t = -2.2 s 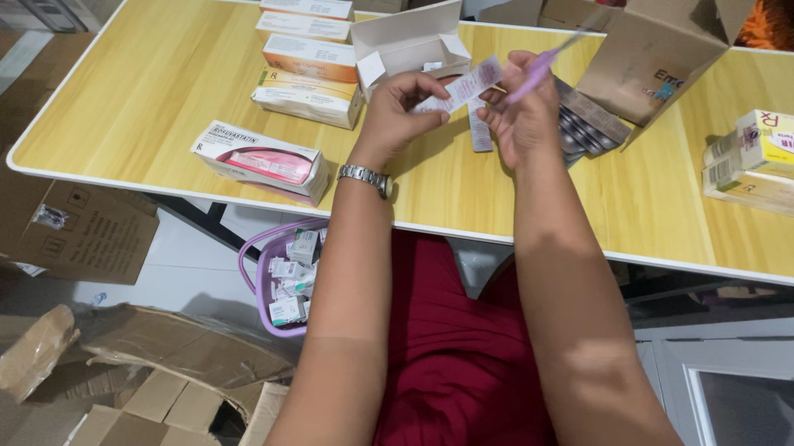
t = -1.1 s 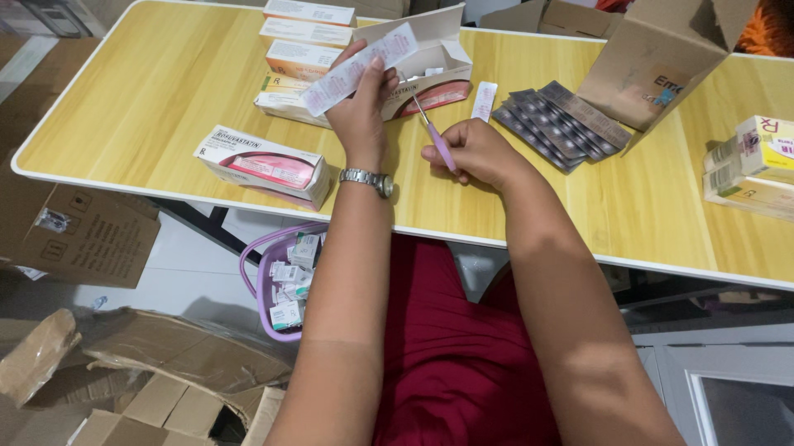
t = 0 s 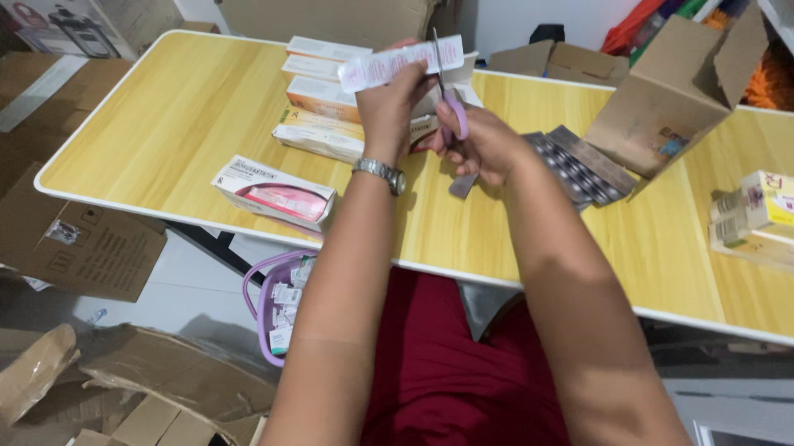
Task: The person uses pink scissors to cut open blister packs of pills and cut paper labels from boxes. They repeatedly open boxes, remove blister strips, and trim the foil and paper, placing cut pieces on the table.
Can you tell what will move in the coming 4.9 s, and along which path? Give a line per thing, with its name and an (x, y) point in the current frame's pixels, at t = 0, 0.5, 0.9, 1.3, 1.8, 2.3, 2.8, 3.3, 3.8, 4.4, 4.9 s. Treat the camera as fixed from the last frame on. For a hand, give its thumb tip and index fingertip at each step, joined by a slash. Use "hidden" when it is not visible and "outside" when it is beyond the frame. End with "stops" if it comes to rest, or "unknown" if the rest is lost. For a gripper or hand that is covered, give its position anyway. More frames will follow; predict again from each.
pink-handled scissors: (447, 95) (438, 107) (442, 108) (444, 110) (431, 116) (441, 110) (440, 109) (437, 112) (449, 102) (448, 104) (517, 82)
narrow silver blister strip: (401, 63) (395, 76) (399, 76) (399, 73) (390, 69) (408, 77) (408, 78) (406, 78) (419, 194) (429, 143) (439, 95)
left hand: (420, 64)/(411, 43) (413, 75)/(405, 58) (414, 76)/(408, 58) (392, 72)/(408, 58) (395, 64)/(391, 66) (414, 73)/(414, 75) (414, 76)/(413, 79) (412, 76)/(410, 76) (506, 207)/(510, 215) (518, 221)/(539, 218) (475, 86)/(493, 52)
right hand: (442, 105)/(439, 139) (438, 115)/(434, 140) (440, 118)/(448, 150) (440, 119)/(450, 148) (429, 130)/(436, 159) (438, 117)/(443, 152) (435, 119)/(443, 150) (429, 128)/(438, 152) (446, 122)/(448, 147) (444, 117)/(445, 142) (478, 99)/(470, 89)

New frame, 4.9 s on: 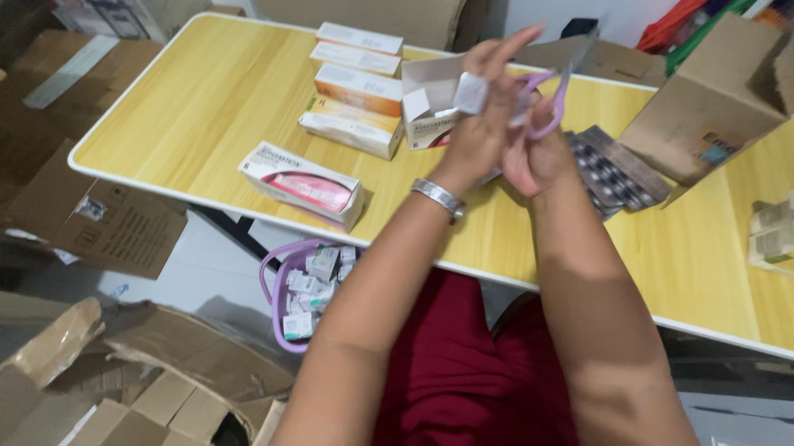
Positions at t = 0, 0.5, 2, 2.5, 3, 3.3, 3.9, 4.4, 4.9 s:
pink-handled scissors: (558, 84) (569, 76) (474, 114) stops
narrow silver blister strip: (478, 95) (491, 92) (455, 72) (453, 74) (441, 57) (454, 68) (460, 73) (457, 75) (447, 78)
left hand: (517, 87)/(536, 53) (489, 88)/(487, 77) (454, 77)/(452, 77) (436, 74)/(448, 81) (430, 68)/(437, 63) (445, 72)/(445, 55) (454, 77)/(456, 61) (452, 77)/(453, 62) (447, 76)/(442, 63)
right hand: (515, 101)/(507, 91) (526, 90)/(545, 78) (467, 128)/(467, 154) (465, 127)/(473, 156) (471, 130)/(469, 161) (467, 133)/(468, 161) (468, 129)/(472, 159) stops

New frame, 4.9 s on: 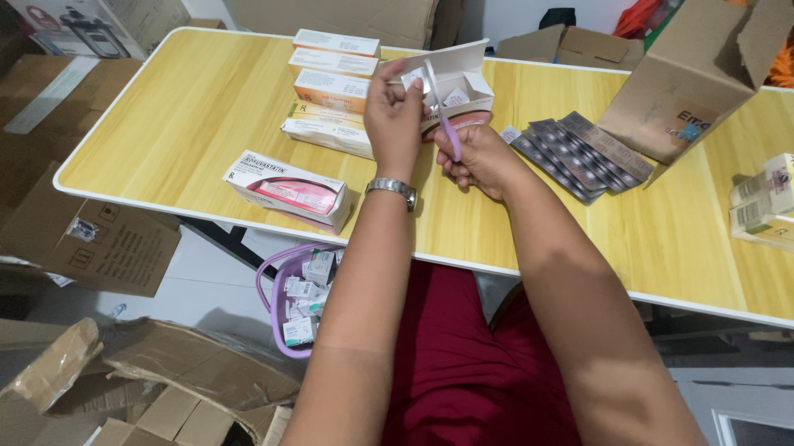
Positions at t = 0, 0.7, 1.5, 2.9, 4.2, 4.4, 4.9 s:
pink-handled scissors: (443, 118) (528, 75) (548, 67) (459, 120) stops
narrow silver blister strip: (509, 135) (492, 152) (457, 105) (412, 94) (411, 93) (410, 93) (400, 98)
left hand: (416, 80)/(410, 67) (481, 150)/(477, 131) (445, 98)/(426, 75) (435, 92)/(427, 72) stops
right hand: (438, 131)/(448, 158) (514, 81)/(498, 108) (505, 94)/(537, 74) (453, 138)/(451, 157) (448, 136)/(455, 159) (448, 137)/(454, 158) (452, 131)/(452, 155)

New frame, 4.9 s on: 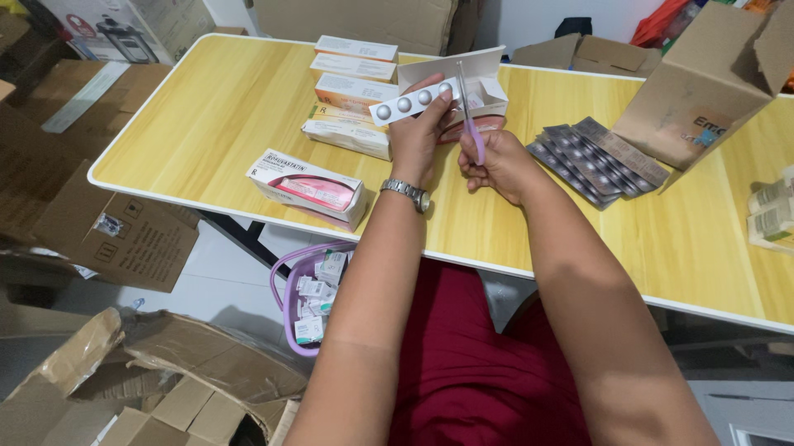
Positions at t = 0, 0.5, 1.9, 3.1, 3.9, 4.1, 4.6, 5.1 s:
pink-handled scissors: (470, 120) (506, 96) (469, 126) stops
narrow silver blister strip: (416, 102) (443, 107) (436, 98) (431, 99) (444, 94) (445, 94) (444, 94) (436, 94)
left hand: (448, 96)/(441, 76) (476, 115)/(472, 93) (438, 95)/(429, 91) (426, 95)/(424, 87) (442, 92)/(438, 83) (442, 92)/(438, 83) (440, 92)/(437, 82) (429, 95)/(432, 78)
right hand: (466, 134)/(465, 158) (479, 115)/(481, 124) (465, 141)/(463, 163) (463, 137)/(471, 162) (464, 137)/(468, 165) (465, 135)/(468, 164) (461, 140)/(468, 166) (461, 141)/(469, 164)

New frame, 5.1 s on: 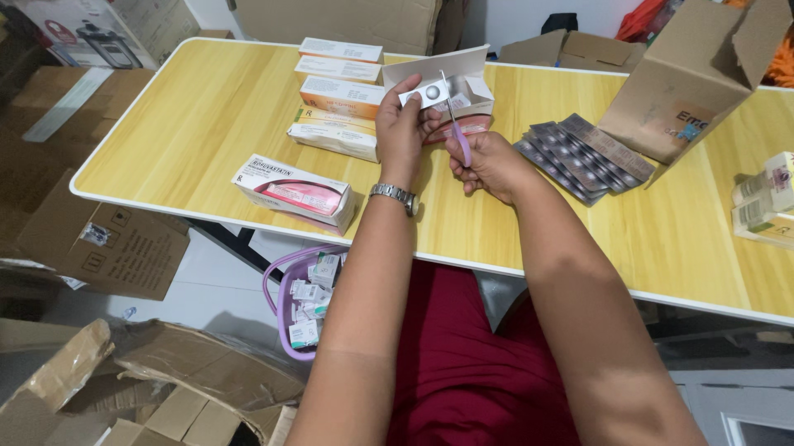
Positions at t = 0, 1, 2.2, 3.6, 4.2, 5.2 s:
pink-handled scissors: (455, 126) (453, 132) (450, 133) (612, 84) (517, 135) (478, 161)
full silver blister pack: hidden hidden hidden hidden (428, 74) (398, 55)
left hand: (416, 97)/(418, 80) (430, 101)/(416, 90) (427, 97)/(419, 89) (476, 126)/(480, 122) (428, 102)/(417, 81) (414, 99)/(392, 63)
right hand: (449, 142)/(457, 165) (451, 145)/(454, 170) (445, 148)/(455, 169) (585, 104)/(608, 85) (483, 153)/(501, 128) (473, 181)/(478, 203)

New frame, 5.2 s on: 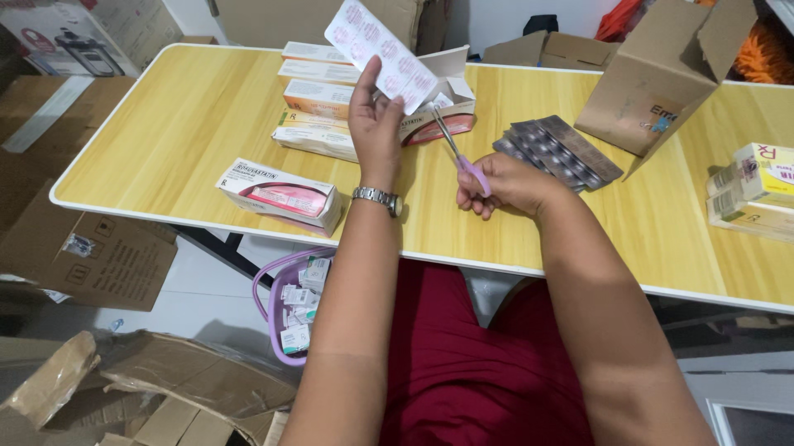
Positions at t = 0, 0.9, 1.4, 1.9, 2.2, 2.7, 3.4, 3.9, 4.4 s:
pink-handled scissors: (462, 159) (462, 152) (456, 151) (454, 151) (454, 150) (455, 150) (460, 143) stops
full silver blister pack: (381, 56) (429, 69) (423, 69) (421, 68) (423, 70) (428, 73) (444, 86) stops
left hand: (397, 100)/(375, 64) (440, 119)/(424, 73) (435, 120)/(421, 71) (433, 119)/(417, 69) (433, 118)/(417, 68) (436, 121)/(421, 69) (448, 132)/(429, 74) stops
right hand: (458, 178)/(463, 200) (457, 166)/(463, 190) (450, 167)/(458, 192) (447, 169)/(459, 191) (447, 169)/(459, 190) (448, 168)/(459, 188) (454, 158)/(463, 185) stops

